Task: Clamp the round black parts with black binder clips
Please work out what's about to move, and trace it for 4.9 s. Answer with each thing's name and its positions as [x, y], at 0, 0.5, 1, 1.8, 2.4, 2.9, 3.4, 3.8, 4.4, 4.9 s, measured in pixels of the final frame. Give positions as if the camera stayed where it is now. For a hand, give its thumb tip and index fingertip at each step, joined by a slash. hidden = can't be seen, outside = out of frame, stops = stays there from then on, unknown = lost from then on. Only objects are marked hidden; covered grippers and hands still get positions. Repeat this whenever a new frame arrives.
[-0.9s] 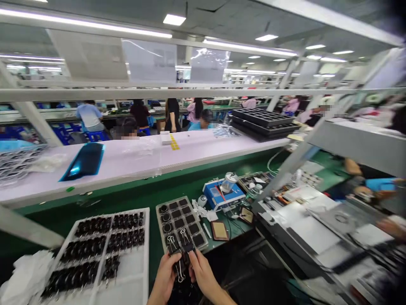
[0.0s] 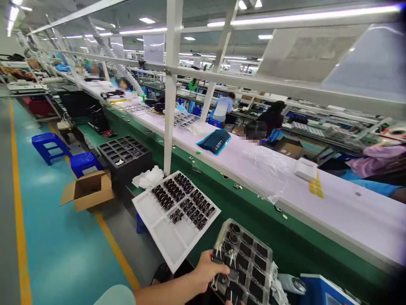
round black part: [230, 264] [245, 277] [219, 270] outside outside outside outside outside [250, 286] [244, 281]
round black part: hidden hidden hidden hidden hidden hidden outside outside [202, 270] [204, 261]
left hand: [228, 274]/[220, 256] [257, 282]/[249, 271] [224, 272]/[218, 261] outside/[230, 295] outside/[227, 291] outside outside outside [204, 261]/[209, 269] [206, 248]/[212, 262]

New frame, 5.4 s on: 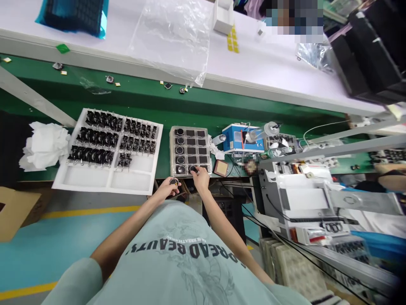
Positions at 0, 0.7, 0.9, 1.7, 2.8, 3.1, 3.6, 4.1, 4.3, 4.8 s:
round black part: [174, 182] [191, 161] [192, 163] [194, 154] stops
round black part: hidden hidden hidden [123, 160] [144, 167] [172, 171] [201, 163] [201, 159] [204, 164] [207, 164]
left hand: [178, 189]/[177, 182] [168, 185]/[168, 182] [152, 188]/[152, 187] [130, 160]/[126, 158] [142, 162]/[146, 163] [173, 163]/[175, 164] [205, 170]/[196, 162] [205, 160]/[199, 155] [211, 168]/[208, 162] [211, 175]/[205, 168]
right hand: [193, 171]/[195, 168] [194, 161]/[193, 162] [192, 166]/[190, 165] [190, 164]/[192, 159] [187, 172]/[186, 166] [191, 173]/[189, 178] [197, 179]/[202, 177] [206, 177]/[199, 176] [196, 181]/[199, 188] [216, 181]/[217, 182]

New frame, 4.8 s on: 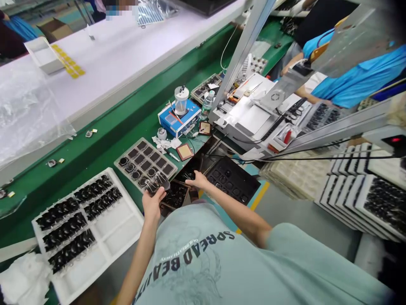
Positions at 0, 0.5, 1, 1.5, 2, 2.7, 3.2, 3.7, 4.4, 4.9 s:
round black part: [156, 182] [169, 193] [183, 199] [173, 194] [178, 195] [188, 193] [201, 183] [152, 180] [141, 178] [125, 178]
round black part: hidden hidden hidden hidden [174, 200] [170, 200] [172, 199] [148, 225] [128, 239] [131, 213]
left hand: [165, 187]/[158, 185] [175, 194]/[166, 187] [186, 197]/[179, 187] [173, 195]/[170, 192] [174, 194]/[176, 194] [170, 195]/[170, 195] [171, 196]/[172, 195] [144, 217]/[147, 216] [123, 232]/[130, 229] [125, 216]/[128, 210]
right hand: [182, 182]/[187, 179] [170, 174]/[169, 177] [170, 184]/[172, 183] [187, 180]/[189, 171] [179, 198]/[177, 190] [189, 196]/[191, 193] [200, 179]/[200, 183] [158, 177]/[156, 176] [150, 177]/[148, 175] [133, 211]/[128, 206]

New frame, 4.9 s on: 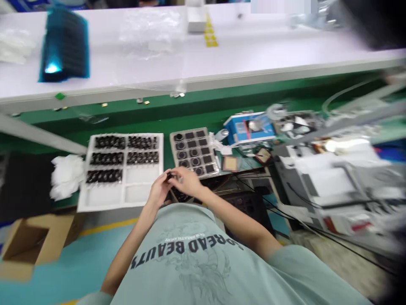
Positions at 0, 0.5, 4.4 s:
round black part: [170, 176] [194, 175] [213, 140]
left hand: [166, 176]/[168, 173] [189, 178]/[186, 173] [144, 168]/[144, 172]
right hand: [172, 176]/[170, 170] [190, 174]/[184, 174] [208, 184]/[207, 183]

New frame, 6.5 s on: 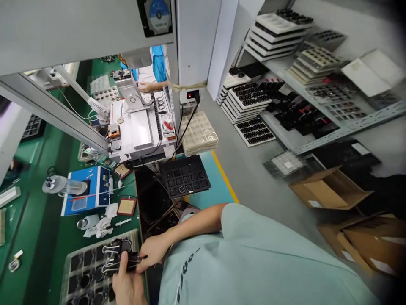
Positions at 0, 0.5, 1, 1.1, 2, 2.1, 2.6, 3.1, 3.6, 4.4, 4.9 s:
round black part: [124, 256] [126, 293] outside outside [157, 283] [162, 278] [152, 284] [162, 244] [153, 219] [94, 298] [97, 301]
round black part: hidden hidden hidden hidden hidden hidden hidden [163, 257] [156, 242] outside outside
right hand: [139, 279]/[150, 266] [174, 224]/[173, 218] [169, 245]/[166, 235] [167, 249]/[163, 239] [146, 291]/[152, 286] [146, 287]/[152, 280] [161, 263]/[158, 251] [159, 249]/[157, 240] [153, 228]/[151, 218] [98, 303]/[96, 293] outside/[99, 295]

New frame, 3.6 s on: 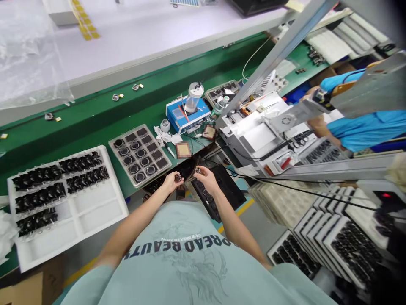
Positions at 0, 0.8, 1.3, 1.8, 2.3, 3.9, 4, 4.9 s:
round black part: [197, 170] [131, 146] stops
round black part: [178, 178] [121, 213] [112, 210] [124, 187] [161, 167] [163, 173] stops
round black parts with binder clips: hidden [39, 231] [39, 231] [39, 231] [39, 231] [37, 241] [45, 236] [128, 186]
left hand: [179, 172]/[179, 173] [114, 209]/[121, 204] [107, 207]/[111, 202] [121, 187]/[121, 187] [128, 199]/[131, 200] [47, 233]/[47, 234] unknown
right hand: [194, 174]/[195, 167] [130, 150]/[134, 145] [127, 147]/[133, 148] [126, 189]/[128, 188] [163, 166]/[163, 167] [130, 211]/[136, 206] [117, 211]/[123, 206] [136, 194]/[139, 189]

